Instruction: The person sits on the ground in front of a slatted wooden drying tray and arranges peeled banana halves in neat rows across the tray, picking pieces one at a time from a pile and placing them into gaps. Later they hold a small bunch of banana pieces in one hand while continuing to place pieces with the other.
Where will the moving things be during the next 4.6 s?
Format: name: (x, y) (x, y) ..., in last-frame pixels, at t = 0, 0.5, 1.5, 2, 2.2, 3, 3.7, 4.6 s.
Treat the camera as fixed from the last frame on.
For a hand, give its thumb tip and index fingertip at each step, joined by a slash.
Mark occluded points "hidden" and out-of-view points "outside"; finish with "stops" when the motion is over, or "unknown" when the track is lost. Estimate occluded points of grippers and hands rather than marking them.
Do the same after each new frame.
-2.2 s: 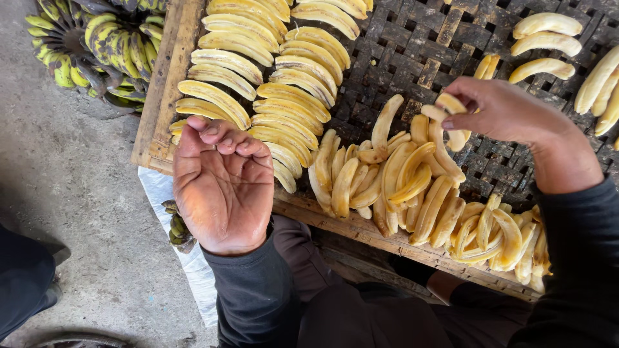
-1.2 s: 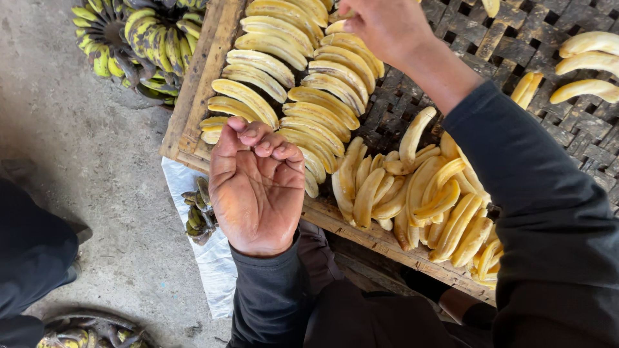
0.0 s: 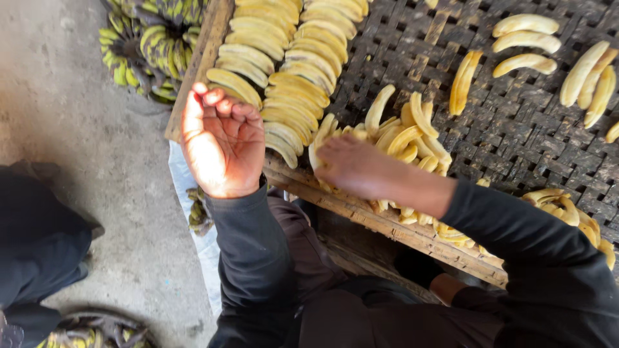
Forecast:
peeled banana half: (349, 18) (386, 4) stops
peeled yellow banana half: hidden (310, 160) (383, 0) outside (373, 19) stops
pale curved banana half: (377, 107) (377, 107) (377, 107) (377, 107) (377, 107) (352, 132) (371, 36) (378, 36)
pale peeled banana half: hidden hidden hidden hidden hidden hidden (381, 145) (367, 161)
left hand: (189, 94)/(198, 91) (187, 102)/(193, 100) (193, 99)/(201, 98) (191, 100)/(198, 99) (193, 100)/(202, 99) (194, 108)/(200, 105) (191, 111)/(196, 110) (187, 112)/(193, 109)
right hand: (316, 176)/(312, 153) (312, 165)/(306, 155) (383, 19)/outside outside (397, 19)/(401, 23) (364, 130)/(356, 129) (390, 52)/(397, 53) (360, 166)/(368, 147)

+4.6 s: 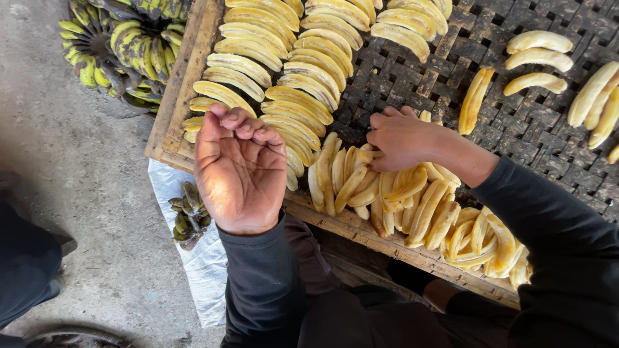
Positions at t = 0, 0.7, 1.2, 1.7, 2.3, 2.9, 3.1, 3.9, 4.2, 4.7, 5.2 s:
short peeled banana half: (369, 155) (381, 47) (390, 37) (382, 44) (371, 44) hidden hidden hidden (387, 46) stops
pale peeled banana half: (379, 162) (371, 59) (382, 64) (382, 64) (368, 64) (366, 74) (366, 69) (373, 60) (380, 59) (380, 55) (386, 57)
right hand: (373, 168)/(380, 149) (385, 71)/(393, 50) (395, 53)/(401, 42) (390, 44)/(399, 41) (368, 85)/(380, 61) (371, 85)/(370, 55) (373, 81)/(364, 58) (379, 71)/(375, 57) (401, 61)/(402, 60) (389, 66)/(402, 67) (416, 163)/(396, 148)

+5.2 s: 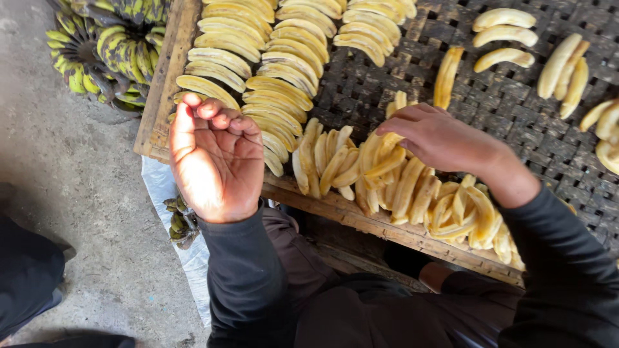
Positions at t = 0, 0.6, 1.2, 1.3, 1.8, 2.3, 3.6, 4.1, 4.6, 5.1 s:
pair of golden banana halves: (446, 77) (446, 77) (425, 88) (421, 73) outside outside outside stops
plump pale banana half: (504, 17) (504, 17) (504, 17) (504, 17) hidden hidden (468, 30) outside outside outside
left hand: (180, 107)/(189, 106) (332, 70)/(341, 73) (311, 61)/(318, 64) (305, 65)/(315, 67) (295, 69)/(306, 73) (302, 71)/(312, 74) (311, 76)/(318, 78) (311, 78)/(319, 81) (313, 79)/(323, 82) (318, 82)/(327, 85)
right hand: (397, 144)/(378, 132) (458, 45)/(451, 28) (423, 88)/(409, 80) (418, 77)/(408, 68) outside outside (461, 48)/(470, 24) outside outside outside

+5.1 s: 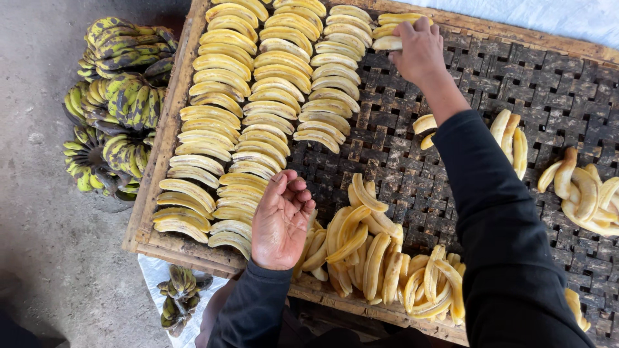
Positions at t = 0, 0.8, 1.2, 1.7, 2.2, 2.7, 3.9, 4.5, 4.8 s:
plump pale banana half: (390, 43) (410, 30) (388, 52) (394, 54) (394, 54) hidden hidden hidden hidden
pale curved banana half: (426, 123) (426, 123) (426, 123) (427, 119) (420, 78) (376, 62) (389, 77) stops
slender curved banana half: (366, 196) (366, 196) (366, 196) (366, 196) (366, 196) (366, 196) (367, 198) (402, 193) (463, 199)
right hand: (391, 55)/(397, 29) (408, 39)/(415, 30) (393, 60)/(398, 58) (418, 129)/(422, 109) (420, 88)/(422, 73) (382, 64)/(381, 48) (378, 192)/(346, 182) (415, 187)/(413, 182) (481, 188)/(481, 184)

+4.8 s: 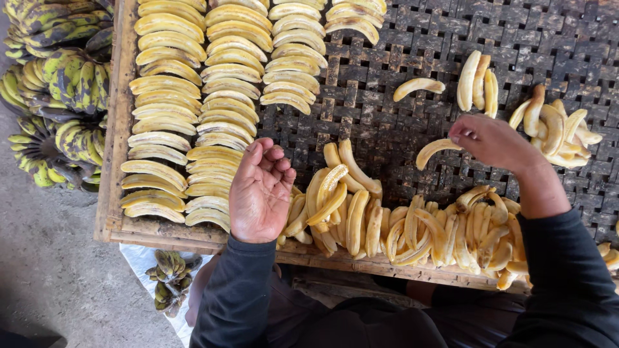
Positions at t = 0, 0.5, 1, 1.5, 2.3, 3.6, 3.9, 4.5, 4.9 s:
slender curved banana half: (435, 148) (422, 160) stops
long pale banana half: (357, 170) (357, 170) (373, 187) (360, 41) (346, 39) (356, 38) stops
golden banana half: (330, 182) (330, 182) (330, 182) (330, 182) (330, 182) (330, 182) (328, 189) (349, 70) (354, 71)
left hand: (254, 147)/(265, 146) (253, 146)/(264, 144) (209, 143)/(223, 142) (216, 143)/(230, 141) (225, 147)/(237, 145) (228, 145)/(240, 144) (227, 145)/(239, 144) (229, 145)/(242, 144) (232, 147)/(244, 145)
right hand: (453, 138)/(454, 134) (362, 152)/(330, 143) (385, 179)/(376, 165) (378, 45)/(390, 34) (356, 47)/(353, 28) (339, 151)/(330, 136) (338, 193)/(325, 182) (373, 62)/(374, 57) (375, 68)/(387, 63)

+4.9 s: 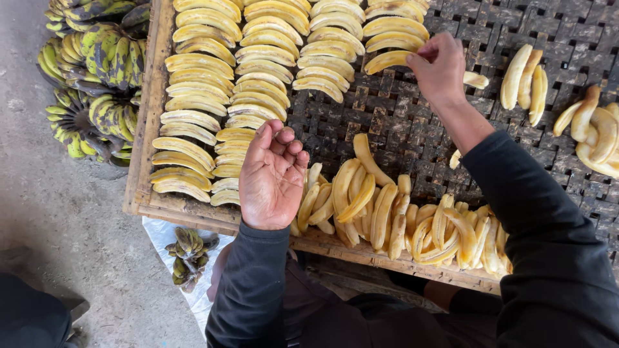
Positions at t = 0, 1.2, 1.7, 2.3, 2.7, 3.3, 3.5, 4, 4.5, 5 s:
peeled yellow banana half: (341, 184) (341, 184) (339, 202) (377, 70) (371, 68) (385, 70) stops
golden curved banana half: (361, 199) (361, 199) (357, 206) hidden hidden (379, 84) (380, 84) stops
long yellow banana half: (369, 160) (369, 160) (369, 160) (369, 160) (369, 160) (369, 160) (369, 160) (369, 160) (346, 159) (355, 124)
right hand: (410, 58)/(425, 54) (350, 187)/(331, 175) (352, 206)/(340, 193) (388, 77)/(393, 58) (380, 69)/(381, 53) (396, 84)/(402, 81) (397, 93)/(410, 90) (369, 149)/(375, 131) (346, 166)/(351, 133) (366, 122)/(372, 110)

